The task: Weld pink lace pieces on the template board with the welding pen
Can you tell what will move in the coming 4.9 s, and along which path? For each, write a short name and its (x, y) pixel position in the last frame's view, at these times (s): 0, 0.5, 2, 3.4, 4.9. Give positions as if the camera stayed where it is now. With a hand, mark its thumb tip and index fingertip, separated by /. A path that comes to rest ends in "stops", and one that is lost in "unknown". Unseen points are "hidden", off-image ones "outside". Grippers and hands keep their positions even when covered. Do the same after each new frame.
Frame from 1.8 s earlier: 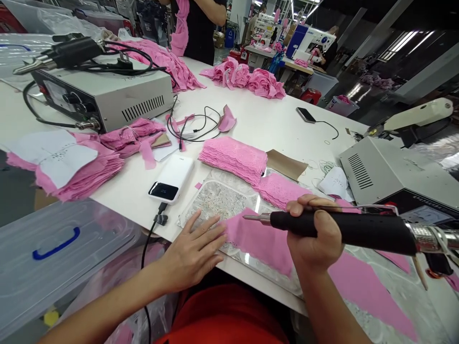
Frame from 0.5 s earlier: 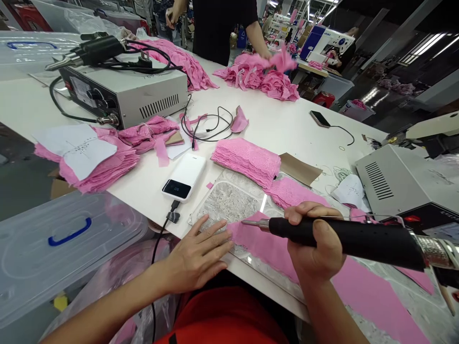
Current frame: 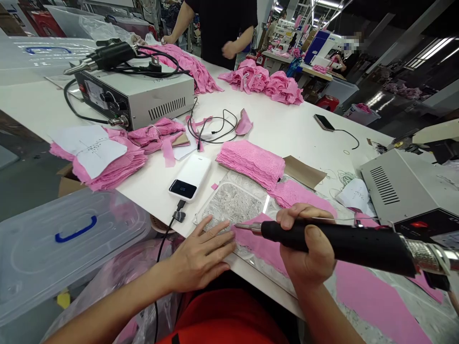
black welding pen: (344, 244) (343, 240) outside outside outside
left hand: (225, 262)/(237, 248) (224, 256)/(238, 245) (361, 313)/(367, 301) (361, 319)/(365, 289) (365, 303)/(370, 282)
right hand: (307, 226)/(305, 219) (300, 221)/(300, 219) outside outside outside

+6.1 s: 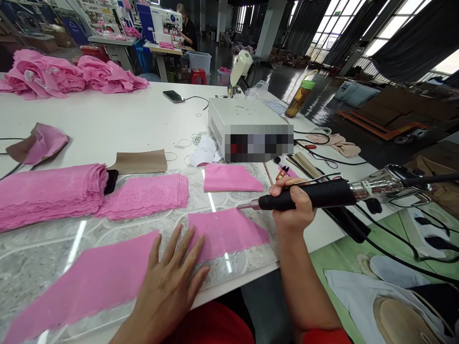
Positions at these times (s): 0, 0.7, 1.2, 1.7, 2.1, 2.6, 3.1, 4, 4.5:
black welding pen: (319, 196) (367, 216) (384, 234) (376, 232) (364, 226) (355, 223) (337, 213) (313, 207) (295, 205)
right hand: (292, 189)/(288, 187) (333, 207)/(324, 202) (350, 224)/(341, 218) (345, 223)/(338, 217) (333, 217)/(326, 211) (326, 214)/(320, 210) (308, 205)/(304, 201) (288, 200)/(284, 196) (271, 198)/(269, 196)

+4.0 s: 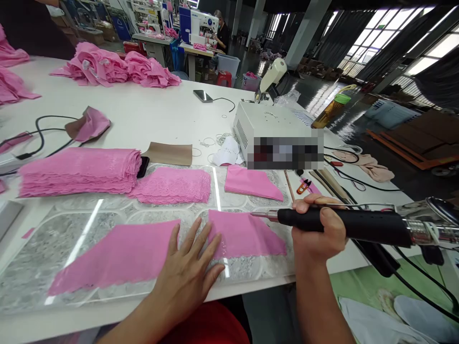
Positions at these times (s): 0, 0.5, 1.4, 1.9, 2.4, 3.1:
black welding pen: (351, 225) (332, 218) (303, 212) (292, 220) (280, 217) (286, 228)
left hand: (225, 263)/(223, 237) (224, 263)/(223, 238) (224, 266)/(221, 239) (219, 281)/(219, 259) (218, 279)/(217, 256) (215, 282)/(217, 260)
right hand: (322, 213)/(318, 207) (304, 208)/(301, 205) (277, 204)/(275, 201) (266, 212)/(262, 205) (254, 210)/(252, 207) (262, 224)/(256, 218)

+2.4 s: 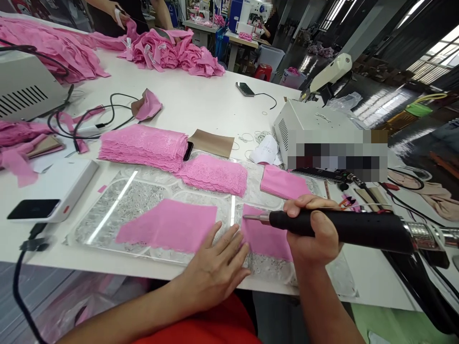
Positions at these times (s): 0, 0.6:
black welding pen: (348, 227) (356, 240)
right hand: (312, 213)/(309, 209) (323, 229)/(314, 221)

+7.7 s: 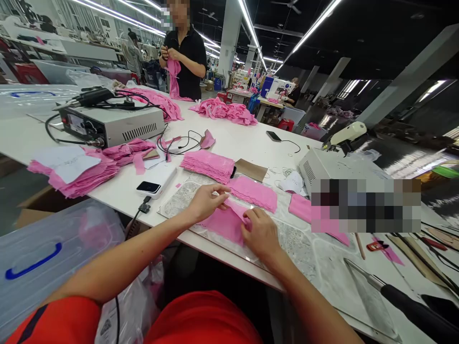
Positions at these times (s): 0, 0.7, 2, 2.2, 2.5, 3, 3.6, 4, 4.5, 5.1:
pink lace piece with lining: (219, 225) (219, 225) hidden hidden hidden hidden (220, 220) (225, 195) hidden hidden
pink lace piece with lining: (235, 212) (226, 221) (218, 222) (218, 223) (219, 222) (222, 224) (217, 215) (222, 190) (204, 157) (207, 157)
left hand: (230, 194)/(229, 193) (198, 210)/(206, 206) (186, 209)/(195, 205) (185, 213)/(194, 207) (185, 217)/(195, 213) (190, 222)/(198, 219) (187, 227)/(194, 227) (191, 188)/(195, 191) (191, 151)/(191, 150) (240, 190)/(239, 187)
right hand: (245, 222)/(244, 219) (252, 237)/(244, 233) (243, 248)/(236, 243) (243, 247)/(237, 246) (245, 247)/(238, 248) (250, 250)/(241, 250) (247, 216)/(252, 226) (241, 168)/(245, 177) (226, 161)/(227, 165) (257, 199)/(256, 197)

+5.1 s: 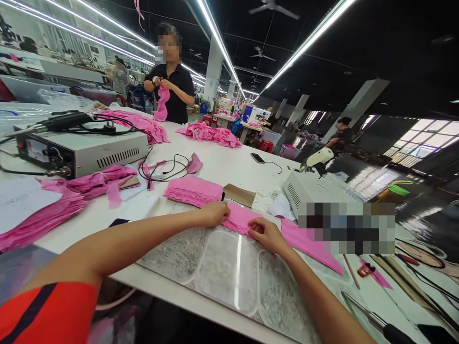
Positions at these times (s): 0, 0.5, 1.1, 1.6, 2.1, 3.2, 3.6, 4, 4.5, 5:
sheer pink lace piece: (242, 216) (239, 217) (241, 217) (221, 266) stops
sheer pink lace piece: hidden hidden hidden hidden (238, 218) (233, 218) (251, 211) (289, 255) (282, 278) (277, 278)
left hand: (232, 221)/(231, 216) (230, 219)/(230, 214) (227, 212)/(227, 214) (195, 245)/(201, 249) (224, 217)/(223, 211) (229, 208)/(230, 211) (257, 220)/(245, 218) (267, 253)/(269, 253) (282, 243)/(283, 247) (297, 234)/(292, 229)
right hand: (250, 231)/(249, 227) (251, 230)/(249, 228) (255, 224)/(249, 221) (243, 276)/(233, 271) (244, 230)/(241, 228) (231, 214)/(230, 209) (261, 201)/(260, 200) (327, 265)/(328, 276) (329, 266)/(325, 266) (320, 244)/(313, 242)

